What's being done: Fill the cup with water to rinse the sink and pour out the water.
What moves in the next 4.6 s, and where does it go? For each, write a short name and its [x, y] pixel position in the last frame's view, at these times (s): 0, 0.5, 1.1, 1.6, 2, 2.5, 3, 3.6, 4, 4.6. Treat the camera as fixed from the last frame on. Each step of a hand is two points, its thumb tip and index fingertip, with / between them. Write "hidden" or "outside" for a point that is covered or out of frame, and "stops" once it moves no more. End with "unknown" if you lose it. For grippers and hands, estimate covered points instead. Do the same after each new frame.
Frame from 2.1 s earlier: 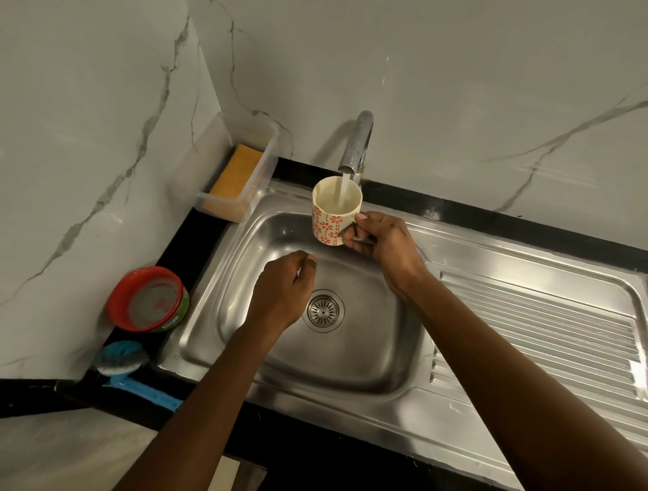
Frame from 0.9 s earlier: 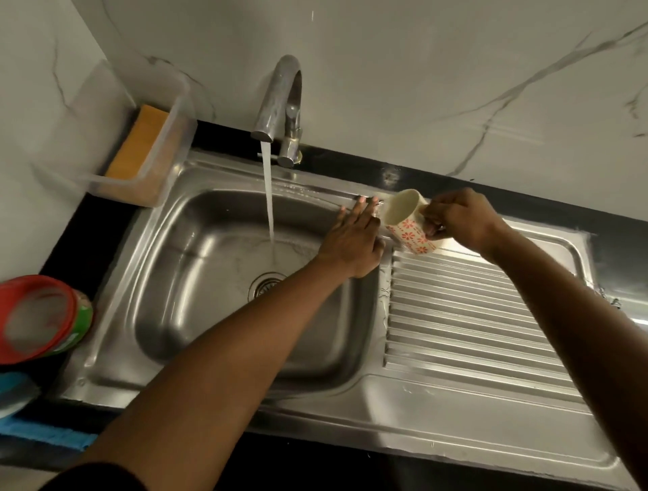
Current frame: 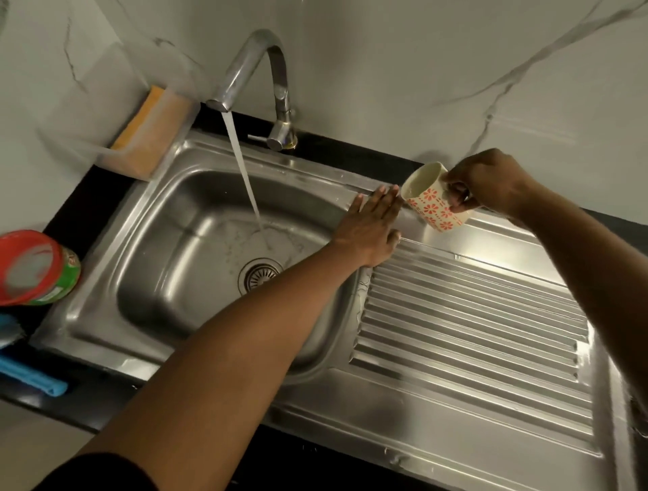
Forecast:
cream mug with red flowers: [435, 197] [433, 199] [322, 181] [311, 193] [284, 187] [271, 176] [270, 254] [171, 198] [183, 207] [191, 237]
left hand: [399, 230]/[395, 193] [361, 218]/[336, 189] [323, 207]/[294, 176] [214, 227]/[219, 204] [248, 220]/[259, 175] [249, 215]/[245, 161] [193, 226]/[187, 172] [180, 225]/[182, 179] [160, 257]/[150, 205] [150, 269]/[146, 221]
right hand: [448, 178]/[443, 187] [456, 178]/[457, 196] [337, 166]/[333, 176] [322, 174]/[320, 189] [300, 173]/[301, 188] [283, 160]/[280, 176] [290, 247]/[280, 262] [177, 182]/[180, 193] [188, 188]/[192, 204] [197, 214]/[197, 229]

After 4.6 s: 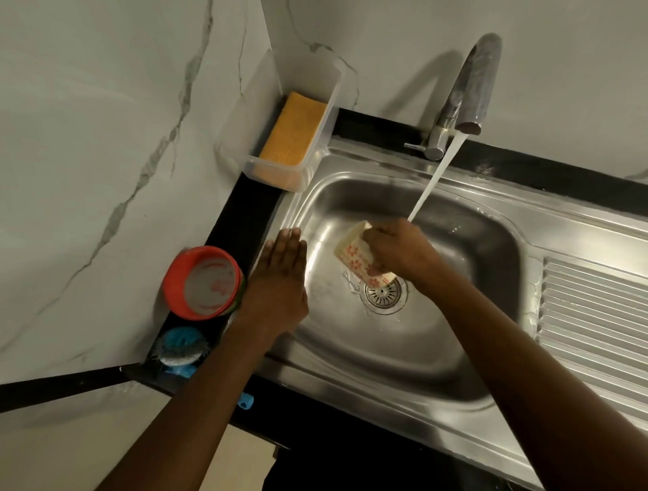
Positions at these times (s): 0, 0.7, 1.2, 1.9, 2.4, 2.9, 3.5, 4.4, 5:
cream mug with red flowers: [360, 256] [373, 274] [329, 298] [441, 208] [450, 199] [450, 193] [446, 192] [442, 188] [459, 208]
left hand: [303, 283]/[300, 235] [298, 316]/[294, 265] [324, 336]/[303, 288] [368, 273]/[365, 280] [391, 247]/[388, 261] [398, 231]/[386, 259] [403, 229]/[388, 258] [401, 224]/[386, 252] [402, 240]/[393, 262]
right hand: [369, 233]/[364, 247] [375, 250]/[373, 267] [333, 293]/[343, 307] [464, 215]/[451, 226] [477, 212]/[465, 231] [480, 206]/[472, 229] [480, 205]/[470, 232] [475, 200]/[466, 226] [492, 225]/[485, 247]

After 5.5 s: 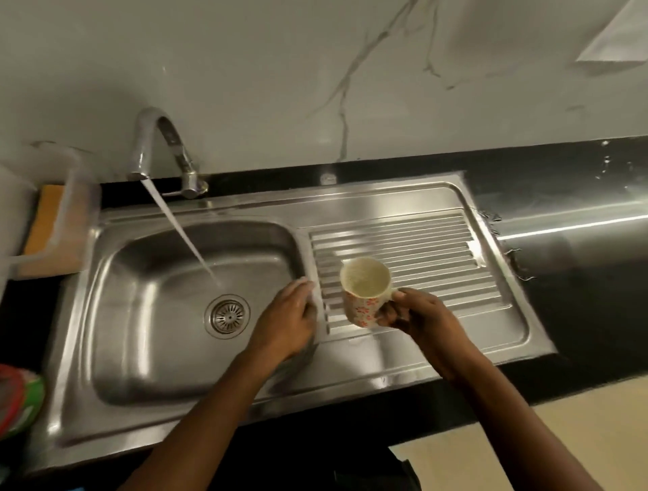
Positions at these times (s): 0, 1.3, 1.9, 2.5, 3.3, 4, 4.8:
cream mug with red flowers: [366, 291] [429, 280] [387, 304] [289, 325] [239, 354] [171, 352] [178, 346]
left hand: [312, 301]/[313, 282] [357, 304]/[332, 276] [329, 322]/[303, 331] [272, 369]/[267, 378] [200, 390]/[196, 403] [137, 394]/[125, 388] [104, 387]/[107, 373]
right hand: [394, 296]/[402, 316] [442, 270]/[448, 291] [393, 287]/[416, 307] [291, 307]/[310, 319] [228, 340]/[248, 343] [170, 338]/[181, 352] [174, 329]/[181, 345]

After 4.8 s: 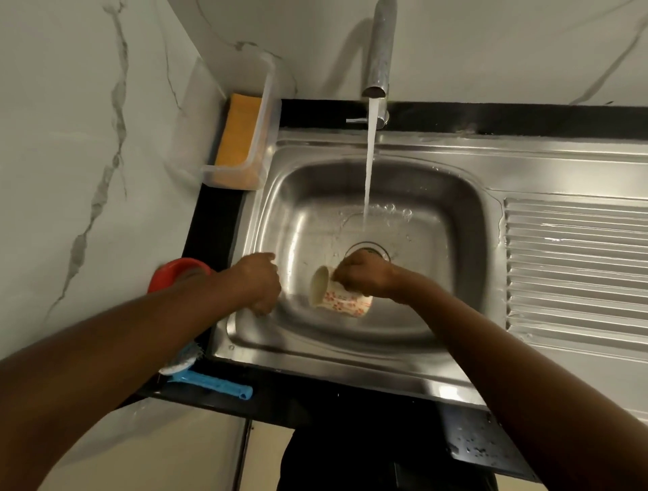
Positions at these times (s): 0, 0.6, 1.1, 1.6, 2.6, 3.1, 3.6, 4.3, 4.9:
cream mug with red flowers: [339, 292] [352, 254] [370, 198] [364, 188] [367, 167] [371, 160] [371, 155] [374, 159] [392, 245]
left hand: [263, 302]/[262, 289] [280, 252]/[278, 240] [343, 212]/[341, 224] [337, 202]/[345, 204] [333, 191]/[343, 194] [339, 187]/[351, 190] [332, 181]/[344, 183] [333, 182]/[343, 182] [349, 224]/[357, 229]
right hand: [337, 273]/[341, 290] [366, 232]/[356, 242] [387, 200]/[380, 216] [386, 192]/[381, 208] [396, 176]/[394, 193] [405, 167]/[404, 186] [406, 163]/[405, 179] [409, 165]/[411, 185] [415, 244]/[403, 250]

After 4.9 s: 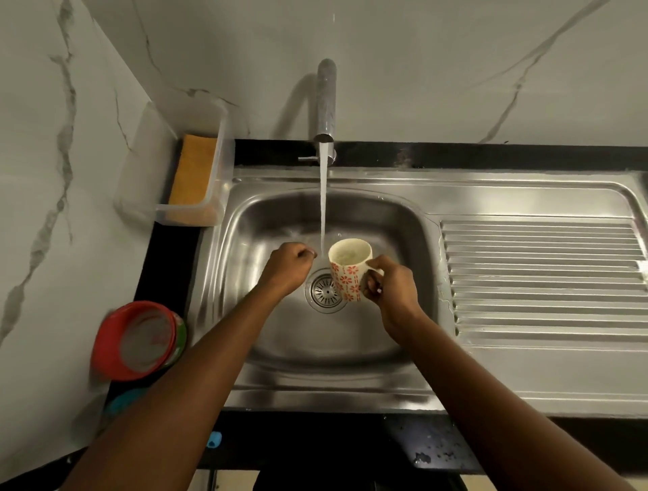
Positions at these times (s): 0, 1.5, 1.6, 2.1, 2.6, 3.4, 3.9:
cream mug with red flowers: [350, 268] [390, 266] [389, 276] [372, 309] [342, 327] [380, 282] [361, 282]
left hand: [308, 251]/[317, 256] [328, 320]/[333, 317] [334, 337]/[340, 334] [341, 363]/[339, 365] [299, 355]/[293, 364] [282, 288]/[284, 296] [291, 181]/[293, 172]
right hand: [370, 265]/[360, 272] [395, 263]/[399, 281] [394, 277]/[405, 286] [375, 300]/[379, 302] [341, 318]/[348, 316] [356, 309]/[361, 307] [376, 271]/[376, 281]

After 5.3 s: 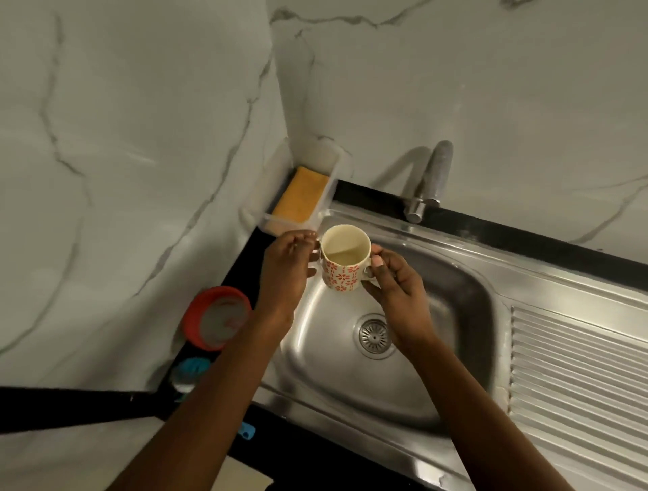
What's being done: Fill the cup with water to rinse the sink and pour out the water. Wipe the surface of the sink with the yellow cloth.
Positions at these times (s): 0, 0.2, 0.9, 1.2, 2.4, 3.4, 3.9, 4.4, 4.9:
cream mug with red flowers: [345, 257] [296, 250] [249, 256] [243, 257] stops
yellow cloth: [301, 195] [301, 195] [301, 195] [301, 195] [344, 163] [396, 239] [493, 267] [452, 236] [502, 236]
left hand: [308, 241]/[318, 237] [256, 260]/[266, 253] [232, 275]/[241, 268] [240, 267]/[251, 263] [294, 237]/[297, 233] [354, 259]/[356, 261] [395, 283]/[398, 286] [433, 295]/[439, 296] [486, 301]/[490, 304]
right hand: [377, 262]/[366, 251] [321, 250]/[312, 243] [261, 256]/[261, 252] [272, 180]/[276, 189] [351, 165]/[352, 154] [399, 263]/[401, 231] [499, 284]/[503, 268] [430, 248]/[428, 221] [498, 253]/[502, 229]

